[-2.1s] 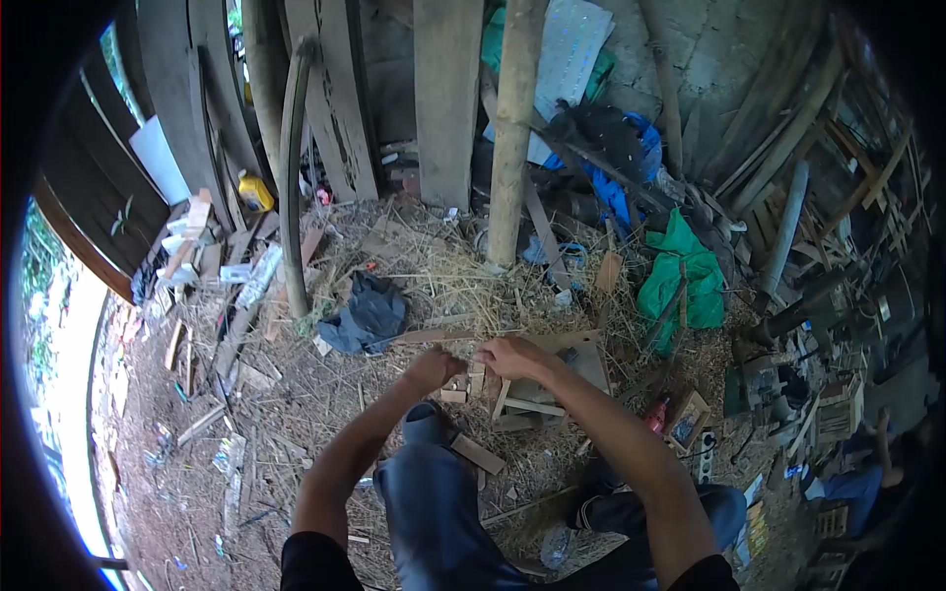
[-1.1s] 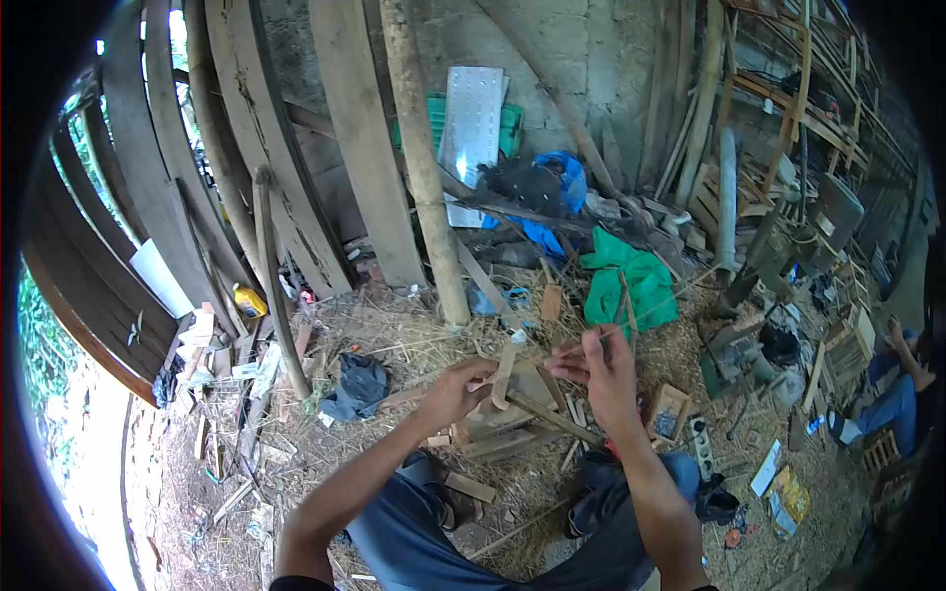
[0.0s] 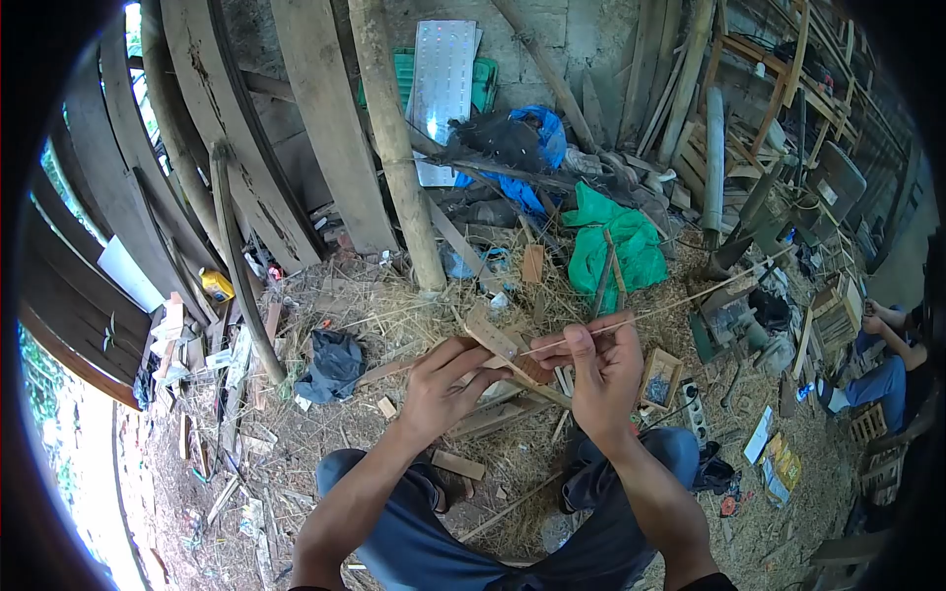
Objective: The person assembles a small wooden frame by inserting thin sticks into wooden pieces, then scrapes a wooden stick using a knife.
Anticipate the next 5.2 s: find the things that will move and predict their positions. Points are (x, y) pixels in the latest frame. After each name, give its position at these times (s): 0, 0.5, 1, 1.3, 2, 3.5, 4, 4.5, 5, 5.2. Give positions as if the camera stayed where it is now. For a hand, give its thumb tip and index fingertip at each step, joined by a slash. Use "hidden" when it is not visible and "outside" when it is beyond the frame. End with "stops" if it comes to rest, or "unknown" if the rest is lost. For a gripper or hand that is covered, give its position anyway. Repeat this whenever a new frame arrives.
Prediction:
small H-shaped wooden frame: (497, 349) (496, 349) (495, 347) (494, 346) (496, 350) (480, 365) (479, 367) (461, 367) (460, 378) (457, 379)
long thin bamboo stick: (661, 309) (657, 308) (659, 297) (664, 304) (662, 299) (469, 222) (442, 205) (452, 250) (469, 230) (463, 238)
left hand: (498, 373)/(494, 350) (497, 373)/(492, 350) (497, 375)/(492, 353) (495, 372)/(489, 353) (496, 372)/(490, 354) (481, 346)/(481, 335) (480, 360)/(478, 344) (446, 342)/(457, 335) (447, 351)/(458, 340) (439, 345)/(450, 338)
right hand: (574, 327)/(581, 331) (570, 330)/(578, 333) (565, 325)/(576, 328) (566, 328)/(575, 329) (563, 328)/(572, 330) (495, 349)/(491, 339) (489, 356)/(487, 341) (482, 386)/(484, 370) (473, 400)/(475, 389) (470, 404)/(473, 392)

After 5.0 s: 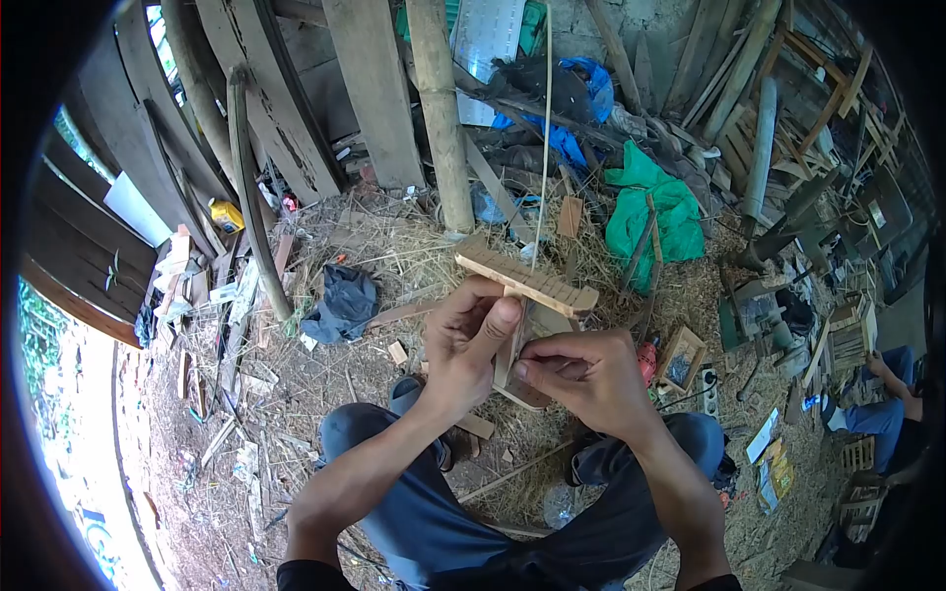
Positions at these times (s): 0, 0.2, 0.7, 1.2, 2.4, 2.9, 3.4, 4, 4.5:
small H-shaped wooden frame: (508, 340) (504, 341) (500, 337) (502, 333) (486, 306) (483, 308) (485, 316) (479, 298) (493, 286)
long thin bamboo stick: (545, 163) (535, 171) (518, 184) (517, 183) (455, 178) (453, 180) (455, 180) (439, 151) (462, 138)
left hand: (506, 308)/(518, 295) (497, 300)/(508, 291) (491, 296)/(504, 285) (498, 293)/(505, 282) (449, 251)/(485, 252) (448, 248)/(484, 248) (452, 255)/(486, 256) (442, 242)/(483, 239) (462, 250)/(497, 233)

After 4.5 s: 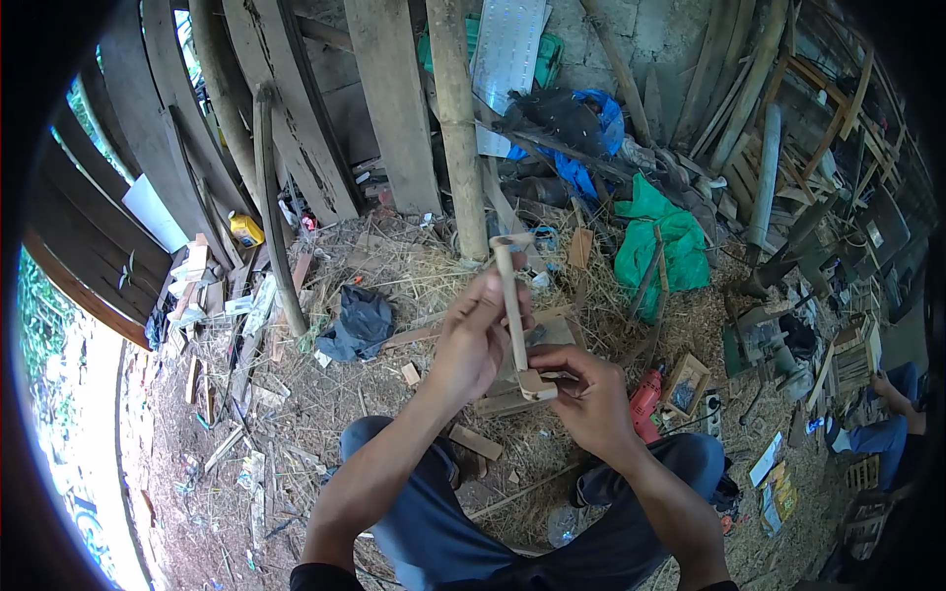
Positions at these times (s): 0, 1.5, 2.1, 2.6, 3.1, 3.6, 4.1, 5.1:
small H-shaped wooden frame: (513, 310) (533, 290) (524, 293) (535, 304) (524, 308) (537, 304) (564, 326) (524, 333)
long thin bamboo stick: (489, 177) (512, 176) (471, 216) (445, 277) (440, 280) (499, 216) (577, 216) (568, 202)
left hand: (487, 277)/(518, 263) (532, 315)/(536, 276) (538, 315)/(529, 286) (543, 317)/(541, 290) (542, 324)/(543, 304) (549, 325)/(547, 296) (563, 348)/(563, 307) (538, 313)/(534, 302)
right hand: (540, 388)/(533, 363) (579, 357)/(574, 320) (564, 348)/(580, 308) (587, 328)/(599, 301) (582, 334)/(596, 297) (594, 327)/(593, 311) (581, 331)/(582, 324) (557, 261)/(558, 253)

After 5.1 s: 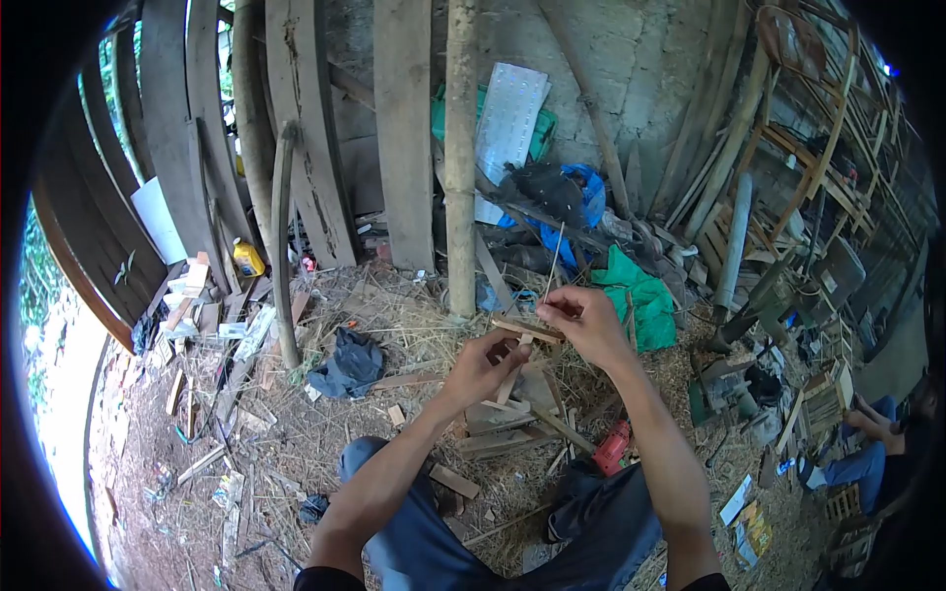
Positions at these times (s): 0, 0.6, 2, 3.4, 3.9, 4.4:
small H-shaped wooden frame: (514, 366) (496, 364) (498, 362) (519, 339) (516, 350) (521, 349)
long thin bamboo stick: (553, 269) (552, 269) (563, 296) (610, 320) (617, 332) (622, 343)
left hand: (526, 351)/(523, 344) (512, 331)/(521, 332) (514, 342)/(516, 341) (519, 352)/(521, 337) (519, 362)/(523, 350) (522, 364)/(524, 346)
right hand: (542, 311)/(543, 306) (533, 306)/(534, 311) (538, 327)/(542, 325) (577, 330)/(575, 327) (588, 341)/(585, 334) (587, 349)/(582, 345)

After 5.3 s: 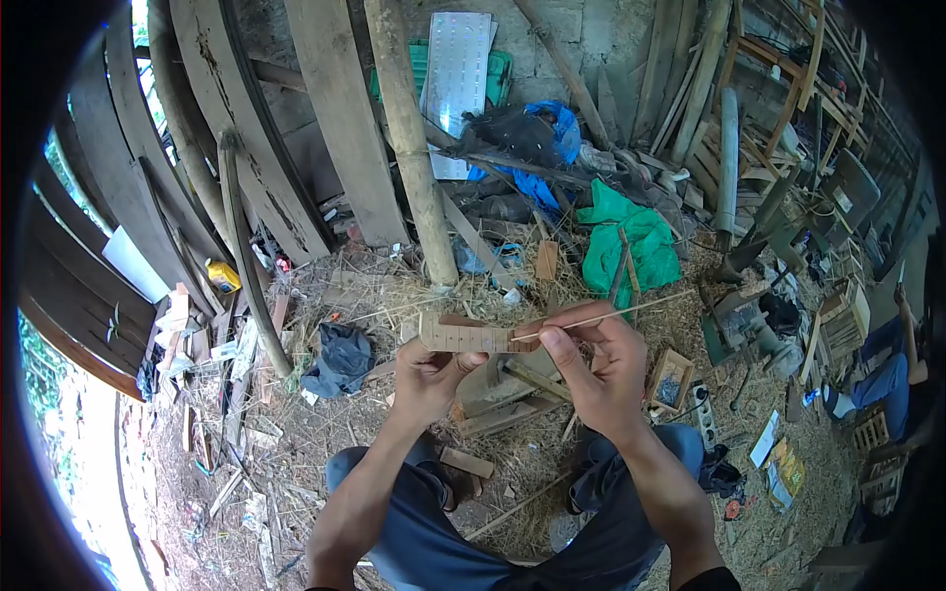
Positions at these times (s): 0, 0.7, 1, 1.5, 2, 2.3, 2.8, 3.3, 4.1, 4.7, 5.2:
small H-shaped wooden frame: (476, 338) (477, 337) (489, 325) (490, 357) (478, 360) (459, 343) (461, 349) (453, 351) stops
long thin bamboo stick: (603, 316) (600, 330) (578, 279) (528, 246) (498, 256) (473, 287) (479, 314) (468, 328) stops
left hand: (484, 358)/(483, 339) (489, 357)/(488, 338) (501, 337)/(502, 321) (490, 319)/(499, 314) (468, 319)/(480, 316) (446, 304)/(458, 300) (457, 320)/(468, 312) (442, 319)/(453, 310) stops
right hand: (547, 336)/(547, 328) (543, 336)/(548, 330) (538, 327)/(544, 319) (516, 325)/(517, 334) (496, 345)/(497, 341) (479, 372)/(481, 361) (488, 370)/(487, 361) (477, 385)/(478, 376) (477, 381)/(475, 373) unknown

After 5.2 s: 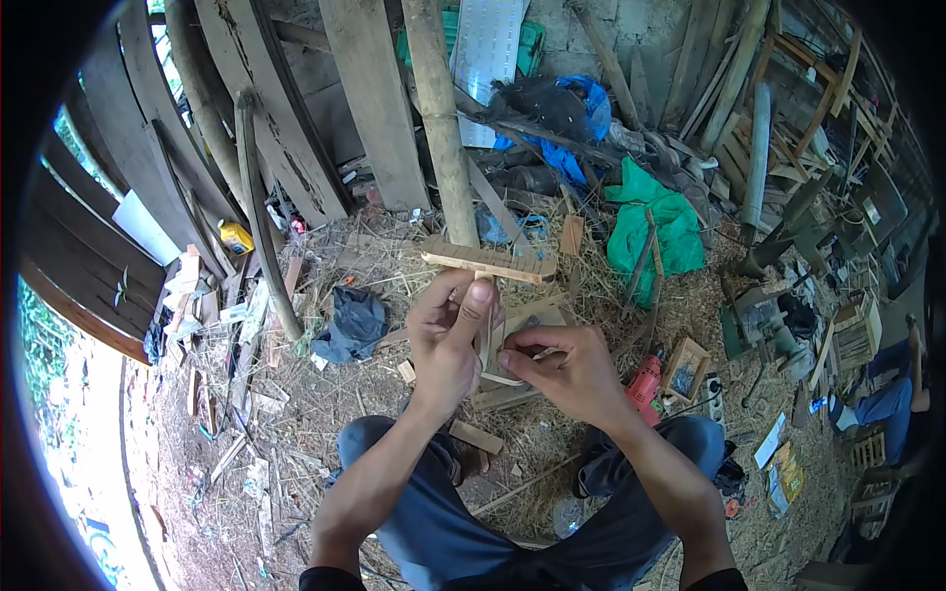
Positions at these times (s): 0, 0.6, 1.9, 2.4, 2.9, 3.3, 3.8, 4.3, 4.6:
small H-shaped wooden frame: (485, 322) (483, 311) (466, 304) (496, 254) (498, 258) (520, 273) (542, 310) (523, 300) (526, 291)
long thin bamboo stick: (498, 301) (492, 306) (474, 300) hidden hidden hidden hidden (523, 295) hidden
left hand: (474, 289)/(486, 279) (472, 268)/(484, 260) (442, 257)/(461, 254) (509, 304)/(499, 266) (515, 316)/(508, 272) (513, 331)/(511, 283) (508, 350)/(526, 311) (490, 313)/(474, 313) (484, 301)/(479, 302)
right hand: (506, 358)/(509, 348) (512, 353)/(509, 338) (523, 358)/(519, 332) (554, 322)/(545, 302) (557, 318)/(547, 301) (607, 271)/(609, 235) (595, 285)/(592, 273) (570, 306)/(571, 305) (573, 302)/(572, 302)

